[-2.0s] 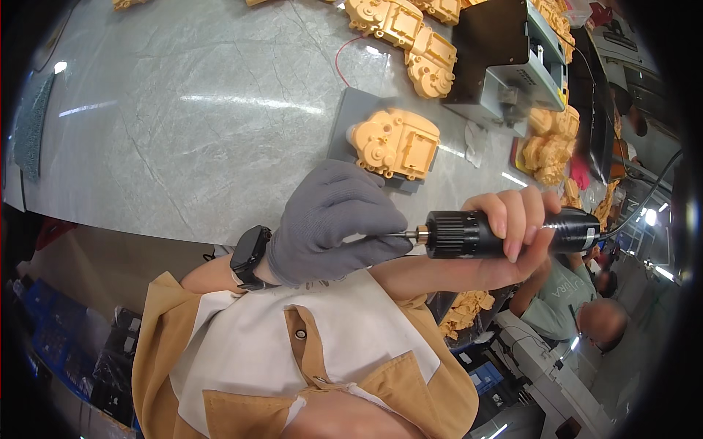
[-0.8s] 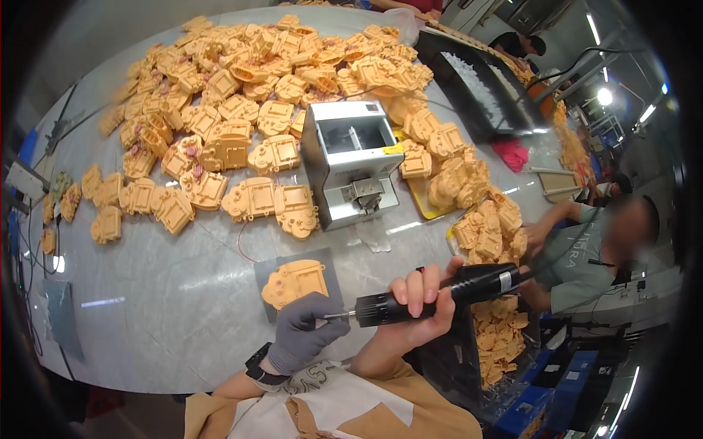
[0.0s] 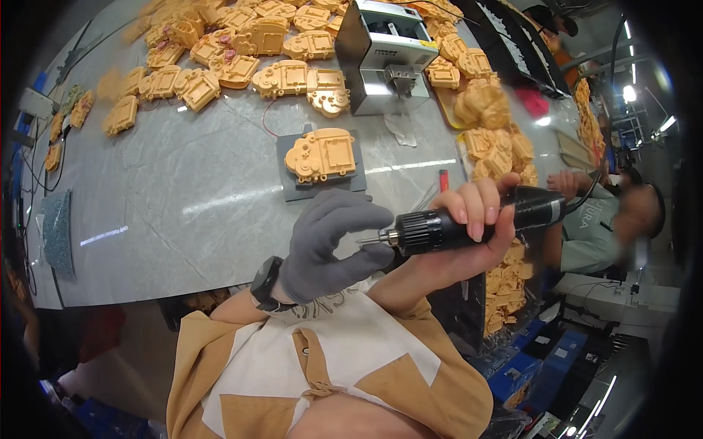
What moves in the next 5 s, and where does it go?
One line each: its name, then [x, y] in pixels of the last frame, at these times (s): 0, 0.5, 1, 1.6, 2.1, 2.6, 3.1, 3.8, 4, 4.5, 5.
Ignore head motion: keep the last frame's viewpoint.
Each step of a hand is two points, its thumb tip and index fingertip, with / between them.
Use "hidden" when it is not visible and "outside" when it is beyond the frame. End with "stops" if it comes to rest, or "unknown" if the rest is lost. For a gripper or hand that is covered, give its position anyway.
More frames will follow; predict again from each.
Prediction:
black electric screwdriver: [475, 221] [500, 177] [462, 61] [415, 136] [424, 152] [408, 149] [397, 144] [411, 152] [405, 149] [417, 155] [429, 172]
left hand: [385, 255]/[385, 222] [345, 205]/[325, 139] [320, 191]/[311, 140] [319, 194]/[311, 136] [327, 196]/[319, 145] [332, 216]/[337, 195] [328, 209]/[344, 200] [327, 220]/[339, 196] [325, 225]/[341, 197] [335, 217]/[331, 190] [330, 211]/[330, 195]
right hand: [515, 215]/[522, 172] [522, 158]/[542, 133] [428, 57]/[460, 44] [381, 132]/[429, 99] [435, 144]/[459, 106] [435, 128]/[434, 92] [422, 118]/[408, 97] [438, 128]/[424, 96] [430, 123]/[419, 102] [446, 135]/[437, 103] [454, 162]/[482, 114]

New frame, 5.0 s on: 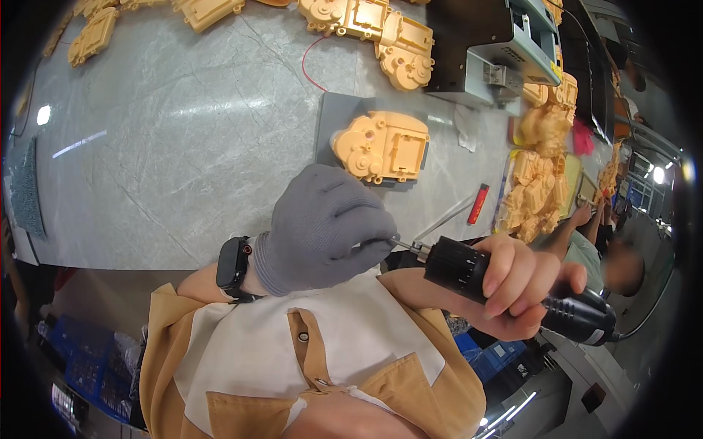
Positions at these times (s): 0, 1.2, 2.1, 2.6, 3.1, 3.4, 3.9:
black electric screwdriver: [516, 290] [519, 284] [519, 248] [512, 236] [601, 157] [588, 149] [545, 176]
left hand: [374, 240]/[384, 231] [377, 225]/[383, 219] [365, 185]/[373, 116] [365, 182]/[363, 114] [364, 182]/[364, 108] [365, 181]/[363, 105] [371, 184]/[366, 104]
right hand: [546, 317]/[594, 272] [531, 307]/[592, 266] [494, 218]/[560, 203] [466, 198]/[546, 181] [617, 140]/[627, 131] [576, 123]/[601, 113] [517, 139]/[582, 101]

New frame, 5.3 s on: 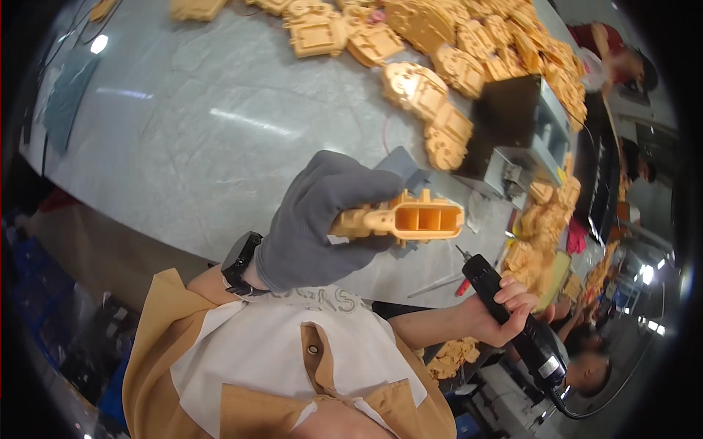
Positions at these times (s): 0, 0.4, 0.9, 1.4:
black electric screwdriver: [514, 320] [501, 276] [509, 292] [500, 318]
orange plastic housing: [401, 218] [141, 258] hidden hidden
orange plastic housing: [315, 30] [315, 30] [315, 30] [323, 55]
left hand: [378, 236]/[394, 194] [154, 269]/[116, 263] [102, 254]/[92, 241] [310, 73]/[344, 26]
right hand: [526, 316]/[555, 302] [525, 265]/[518, 264] [513, 279]/[509, 275] [503, 302]/[523, 296]

